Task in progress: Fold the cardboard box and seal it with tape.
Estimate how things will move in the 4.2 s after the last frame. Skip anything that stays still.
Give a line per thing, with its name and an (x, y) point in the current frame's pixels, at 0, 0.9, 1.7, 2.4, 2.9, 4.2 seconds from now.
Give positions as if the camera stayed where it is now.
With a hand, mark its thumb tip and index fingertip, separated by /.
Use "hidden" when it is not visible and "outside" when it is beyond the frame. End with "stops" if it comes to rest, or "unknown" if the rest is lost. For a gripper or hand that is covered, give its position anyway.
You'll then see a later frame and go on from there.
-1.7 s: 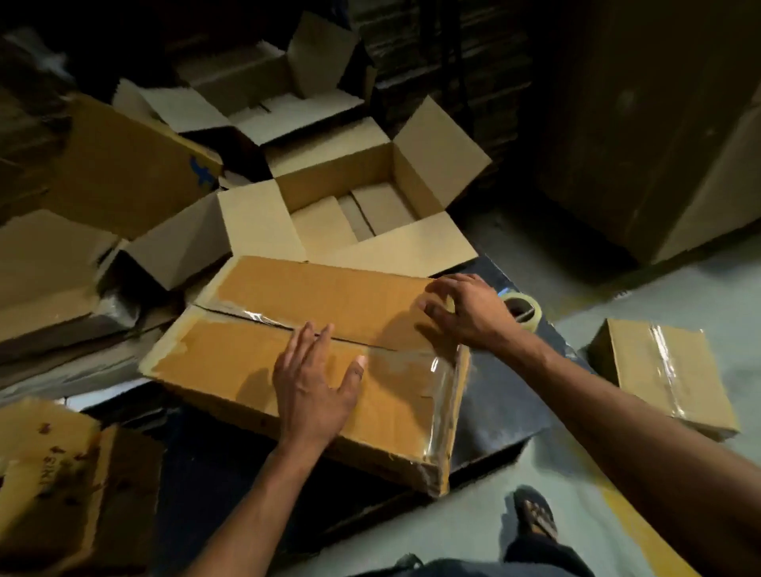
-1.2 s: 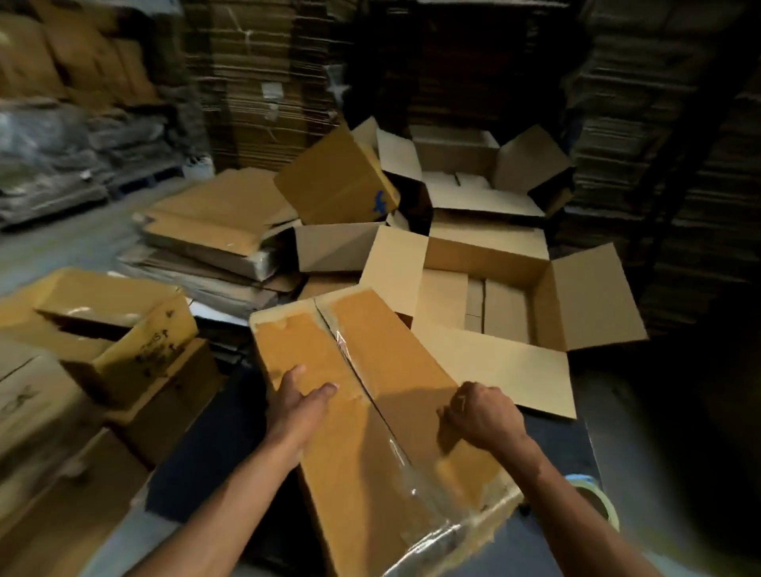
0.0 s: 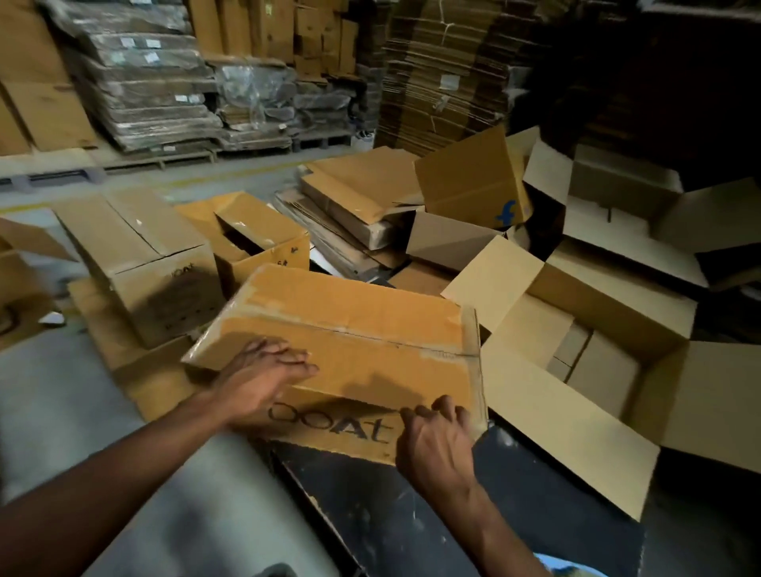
orange-brown boAt cardboard box: (345, 357) (387, 379) (407, 363) (410, 370) stops
blue tape dispenser with tape roll: (568, 567) (568, 567) outside outside (526, 545) (452, 467)
left hand: (285, 388)/(321, 361) (376, 407)/(340, 361) (446, 472)/(458, 420) (512, 540)/(505, 567) (455, 494)/(456, 507) (320, 461)/(320, 457)
right hand: (412, 443)/(414, 432) (485, 421)/(505, 435) outside/(580, 548) outside/(563, 564) outside/(506, 521) (445, 470)/(421, 409)

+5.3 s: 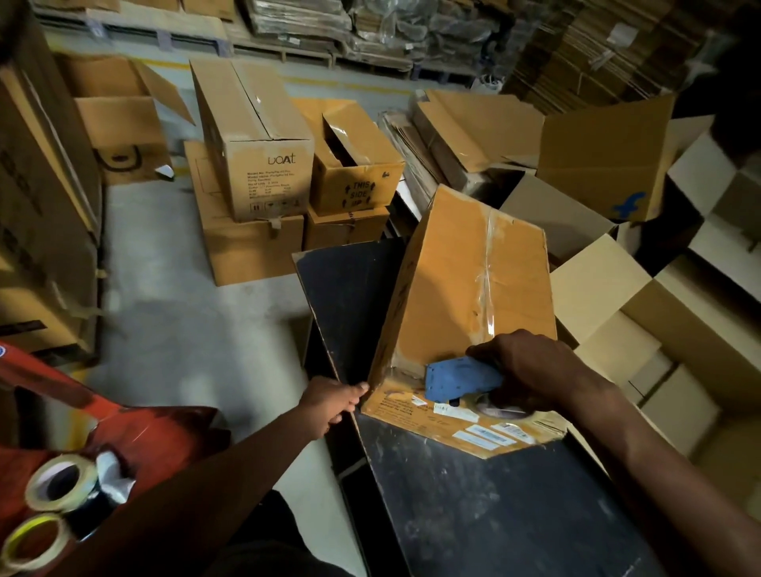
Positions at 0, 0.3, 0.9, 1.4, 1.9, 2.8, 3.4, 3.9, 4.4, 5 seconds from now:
orange-brown boAt cardboard box: (466, 315) (467, 315) (469, 316) (473, 318) (473, 320) (463, 323) (465, 327) (474, 327) (466, 327) (475, 332)
blue tape dispenser with tape roll: (466, 381) (467, 382) (467, 382) (469, 385) (565, 417) (584, 438) (691, 477) (609, 480) (590, 478) (552, 553)
left hand: (366, 386)/(359, 399) (387, 402)/(379, 342) (385, 422)/(371, 347) (398, 402)/(413, 356) (399, 399)/(412, 355) (519, 477)/(528, 410) (527, 478)/(537, 405) (562, 472)/(575, 420) (585, 484)/(562, 436) (606, 490)/(556, 446)
right hand: (479, 392)/(460, 346) (483, 388)/(459, 342) (480, 391)/(459, 344) (490, 399)/(446, 358) (599, 419)/(538, 384) (607, 437)/(566, 411) (741, 495)/(669, 443) (632, 483)/(595, 450) (601, 478)/(584, 453) (577, 557)/(543, 513)

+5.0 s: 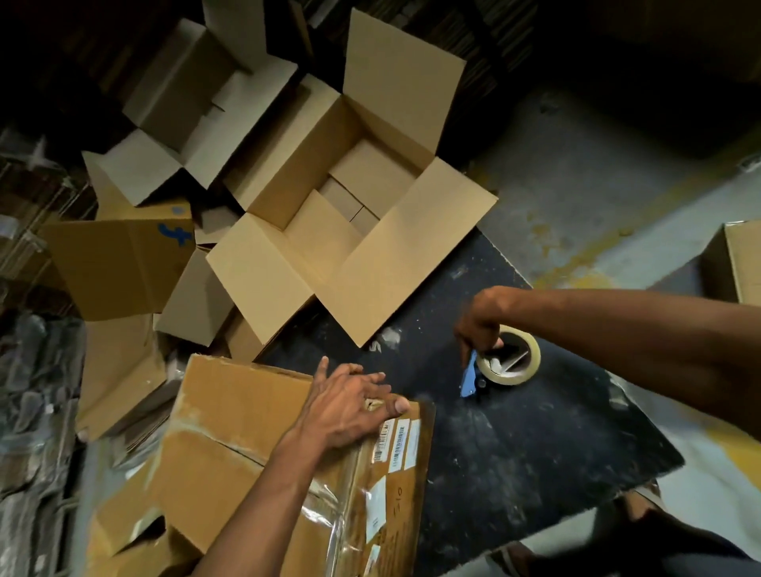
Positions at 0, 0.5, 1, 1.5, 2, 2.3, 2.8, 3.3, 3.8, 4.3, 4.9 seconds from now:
orange-brown boAt cardboard box: (291, 476) (299, 456) (301, 452) (281, 481) (276, 484) (277, 483) (278, 494) (288, 483) (288, 486) (284, 489) (265, 513)
left hand: (405, 399)/(394, 383) (353, 363)/(360, 363) (344, 360)/(350, 346) (350, 361)/(364, 370) (352, 368)/(364, 370) (352, 370)/(361, 369) (353, 376)/(361, 376) (353, 373)/(359, 374) (354, 374)/(359, 374) (353, 371)/(358, 370) (349, 394)/(355, 379)
right hand: (498, 340)/(470, 360) (450, 351)/(446, 347) (390, 392)/(382, 390) (414, 466)/(394, 390) (404, 478)/(406, 412) (384, 493)/(383, 417) (342, 425)/(354, 411) (392, 417)/(383, 401) (374, 461)/(396, 397) (376, 497)/(409, 405) (336, 552)/(385, 451)

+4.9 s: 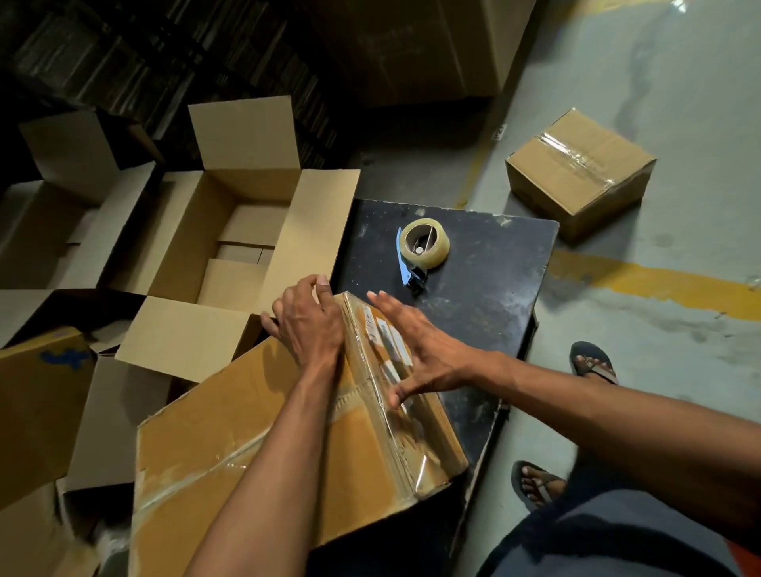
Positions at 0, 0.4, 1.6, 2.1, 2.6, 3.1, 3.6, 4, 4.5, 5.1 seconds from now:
orange-brown boAt cardboard box: (297, 434) (291, 483) (309, 472) (305, 465) (293, 483) (286, 501) (274, 503) (252, 513) (152, 572) (223, 475)
left hand: (320, 280)/(320, 283) (356, 411)/(345, 387) (433, 478)/(361, 402) (416, 444)/(367, 399) (417, 477)/(378, 425) (415, 462)/(371, 409) (413, 457)/(377, 405) (408, 421)/(364, 373) (200, 438)/(190, 428) (197, 546)/(231, 530)
right hand: (380, 401)/(371, 293) (407, 441)/(397, 322) (447, 458)/(417, 364) (417, 469)/(408, 375) (409, 455)/(399, 384) (416, 432)/(404, 379) (391, 416)/(377, 373) (385, 391)/(371, 358) (277, 361)/(263, 356) (196, 410)/(202, 384)

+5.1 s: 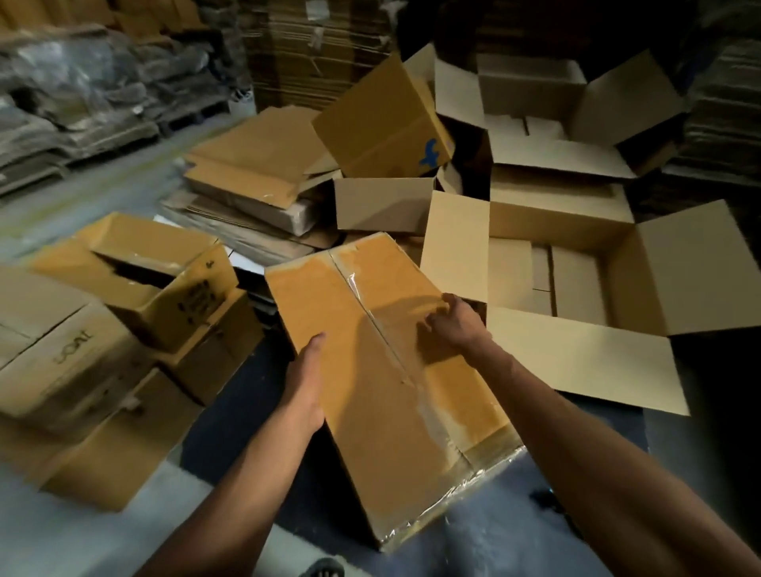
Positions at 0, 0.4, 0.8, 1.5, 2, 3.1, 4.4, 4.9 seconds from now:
orange-brown boAt cardboard box: (392, 381) (390, 333) outside outside outside outside hidden hidden
tan cardboard box with blue logo: (559, 280) (559, 280) (559, 280) (559, 280) (559, 280) (559, 280) (536, 261) (476, 263)
left hand: (324, 331)/(329, 347) (343, 235)/(334, 235) (754, 189)/(726, 148) outside outside (724, 432)/(728, 428) (456, 211)/(453, 208) (383, 177)/(384, 177)
right hand: (419, 306)/(434, 296) (466, 264)/(468, 259) outside outside outside outside (502, 275)/(504, 264) (448, 269)/(442, 250)

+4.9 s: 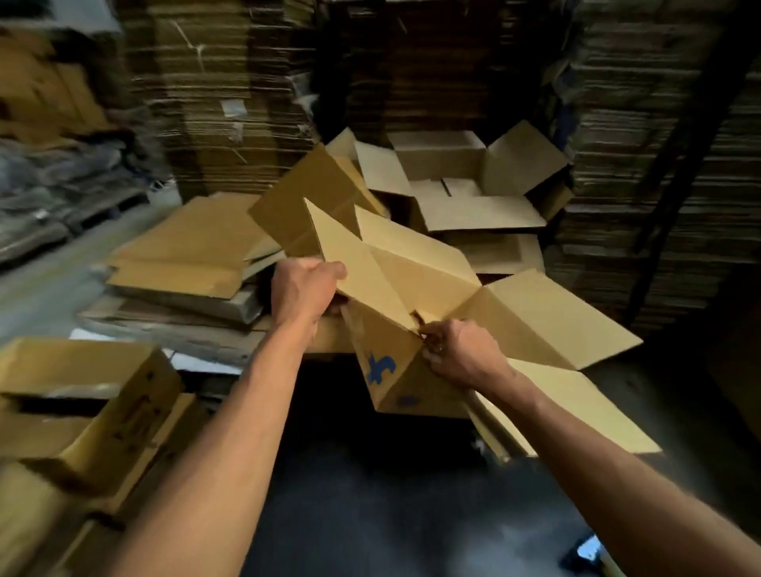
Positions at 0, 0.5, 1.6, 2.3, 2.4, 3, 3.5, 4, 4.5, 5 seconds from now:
tan cardboard box with blue logo: (446, 333) (403, 452) (397, 465) (411, 467) (417, 470) (417, 436) (383, 418) (373, 416) (371, 428) (376, 425)
left hand: (344, 275)/(346, 276) (334, 422)/(320, 412) outside/(388, 474) (438, 540)/(396, 491) (453, 536)/(402, 524) (424, 445)/(406, 449) (384, 404)/(373, 402) (311, 313)/(285, 313) (305, 387)/(307, 381) (323, 424)/(316, 401)
right hand: (426, 352)/(415, 332) (381, 459)/(378, 442) outside/(436, 488) outside/(440, 558) outside/(448, 552) (472, 429)/(470, 441) (428, 417)/(430, 400) (396, 421)/(411, 385) (397, 416)/(467, 369) (454, 427)/(458, 402)

